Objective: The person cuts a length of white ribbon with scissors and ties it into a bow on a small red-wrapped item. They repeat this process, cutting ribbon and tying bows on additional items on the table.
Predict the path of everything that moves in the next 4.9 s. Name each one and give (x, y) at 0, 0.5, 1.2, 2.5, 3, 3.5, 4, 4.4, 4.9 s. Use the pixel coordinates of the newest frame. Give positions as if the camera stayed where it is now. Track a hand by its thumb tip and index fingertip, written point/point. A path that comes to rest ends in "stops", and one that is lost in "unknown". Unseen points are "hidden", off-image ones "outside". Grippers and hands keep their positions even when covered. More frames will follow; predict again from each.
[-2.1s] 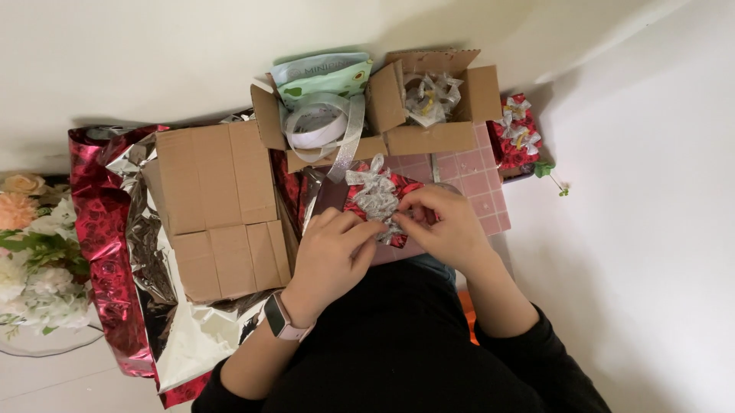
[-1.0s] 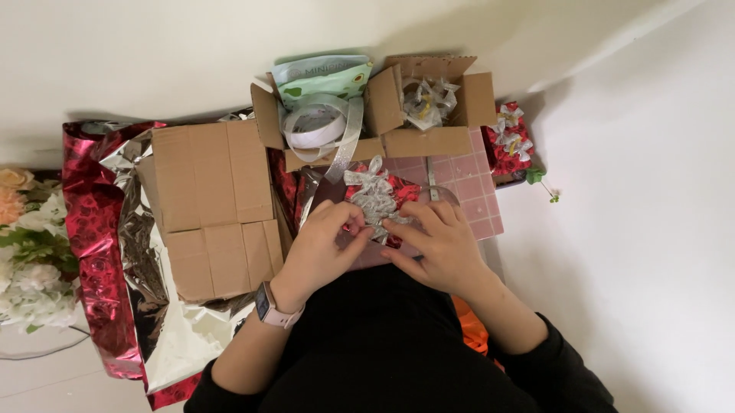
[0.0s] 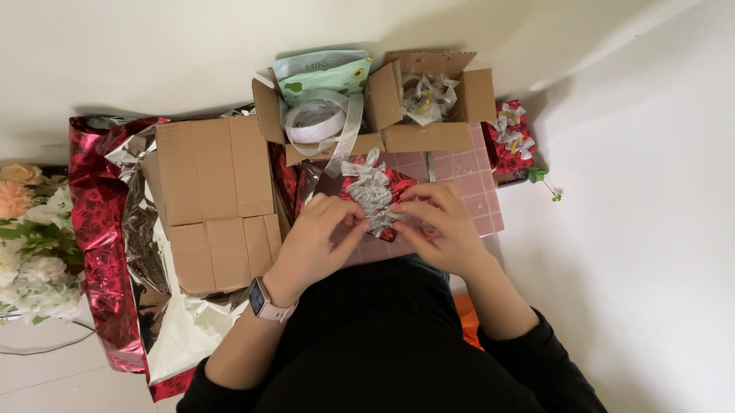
red-wrapped gift with silver bows: (376, 198) (380, 202) (415, 185) stops
roll of clear tape: (441, 195) (441, 195) (441, 195) (504, 244) (497, 240) (481, 249) (472, 248) (471, 272) (455, 282)
left hand: (365, 227)/(364, 219) (363, 232)/(362, 216) (504, 283)/(512, 242) (492, 239)/(529, 217) (484, 245)/(527, 206) (478, 273)/(520, 204) (460, 283)/(510, 202) (463, 326)/(492, 218) (434, 325)/(493, 251)
right hand: (395, 224)/(393, 209) (392, 234)/(395, 199) (459, 211)/(461, 197) (509, 256)/(493, 246) (503, 239)/(492, 243) (503, 240)/(509, 225) (499, 231)/(497, 229) (531, 200)/(521, 208) (521, 194)/(513, 201)

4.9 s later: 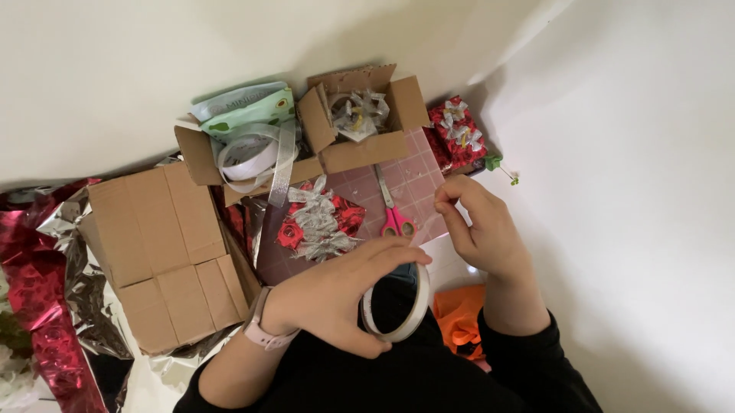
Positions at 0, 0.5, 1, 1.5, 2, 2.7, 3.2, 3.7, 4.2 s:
roll of clear tape: (396, 299) (396, 322) (399, 293) (410, 233) (410, 222) (416, 211) (395, 217) (389, 232) (400, 225)
pink-handled scissors: (392, 210) (392, 210) (392, 210) hidden hidden (421, 221) (450, 218) (441, 213) (435, 226)
left hand: (382, 347)/(426, 262) (383, 383)/(429, 254) (397, 353)/(433, 208) (417, 290)/(423, 154) (403, 234)/(442, 173) (396, 236)/(450, 180) (388, 281)/(411, 151) (383, 295)/(415, 171) (390, 276)/(422, 170)
right hand: (448, 200)/(442, 208) (438, 215)/(436, 225) (435, 202)/(432, 210) (411, 232)/(401, 210) (410, 227)/(407, 201) (420, 231)/(427, 195) (457, 262)/(445, 204) (453, 249)/(439, 203) (445, 240)/(427, 208)

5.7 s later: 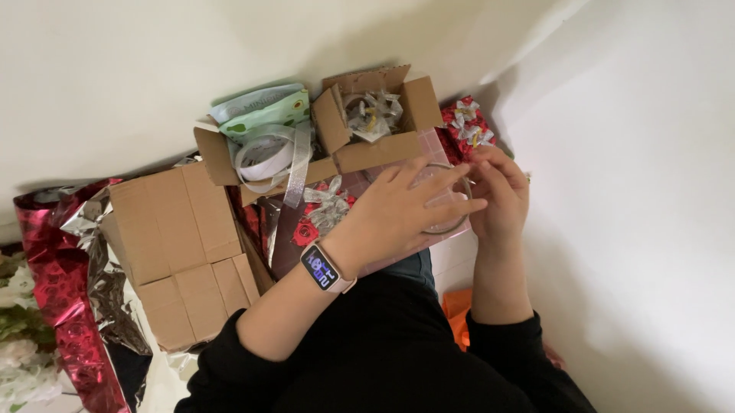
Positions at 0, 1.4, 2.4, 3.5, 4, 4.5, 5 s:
red-wrapped gift with silver bows: (325, 211) (327, 227) (304, 231) (298, 232) stops
roll of clear tape: (441, 201) (390, 190) stops
left hand: (427, 241)/(479, 195) (345, 252)/(342, 225) (330, 247)/(328, 246) (330, 248)/(328, 247) (334, 254)/(330, 245) stops
right hand: (485, 163)/(478, 161) (395, 196)/(390, 195) (407, 218)/(396, 214) (341, 255)/(334, 246) (345, 257)/(333, 247) (340, 250)/(334, 246) (335, 248)/(332, 243)

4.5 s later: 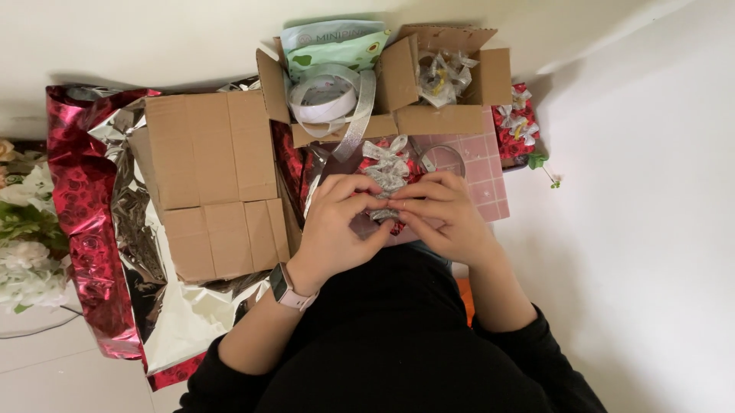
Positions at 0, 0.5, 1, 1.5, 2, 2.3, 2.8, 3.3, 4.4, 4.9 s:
left hand: (392, 223)/(388, 208) (391, 219)/(387, 206) (389, 212)/(387, 203) (391, 211)/(386, 204) (391, 213)/(387, 204) (391, 213)/(384, 204) (392, 211)/(384, 204) (393, 211)/(389, 204) (394, 212)/(391, 203) (395, 209)/(384, 186)
right hand: (398, 214)/(392, 208) (391, 211)/(391, 205) (403, 212)/(390, 202) (401, 201)/(398, 172) (399, 197)/(396, 197) (393, 189)/(392, 191) (392, 190)/(393, 190) (390, 189)/(395, 189) (385, 176)/(394, 164) (394, 185)/(400, 173)

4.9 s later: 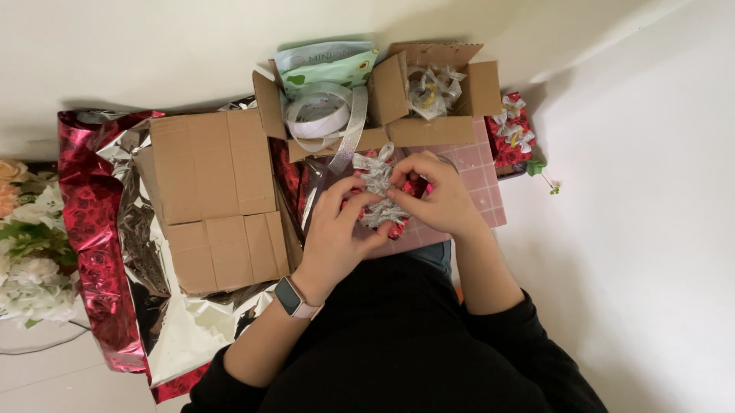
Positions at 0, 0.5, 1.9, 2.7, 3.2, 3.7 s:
left hand: (389, 219)/(378, 197) (390, 218)/(378, 196) (368, 228)/(372, 207) (358, 194)/(359, 189) (364, 199)/(361, 192) (364, 195)/(369, 191)
right hand: (388, 196)/(393, 184) (384, 195)/(385, 189) (407, 235)/(401, 203) (374, 273)/(375, 205) (357, 262)/(370, 200) (386, 263)/(381, 204)

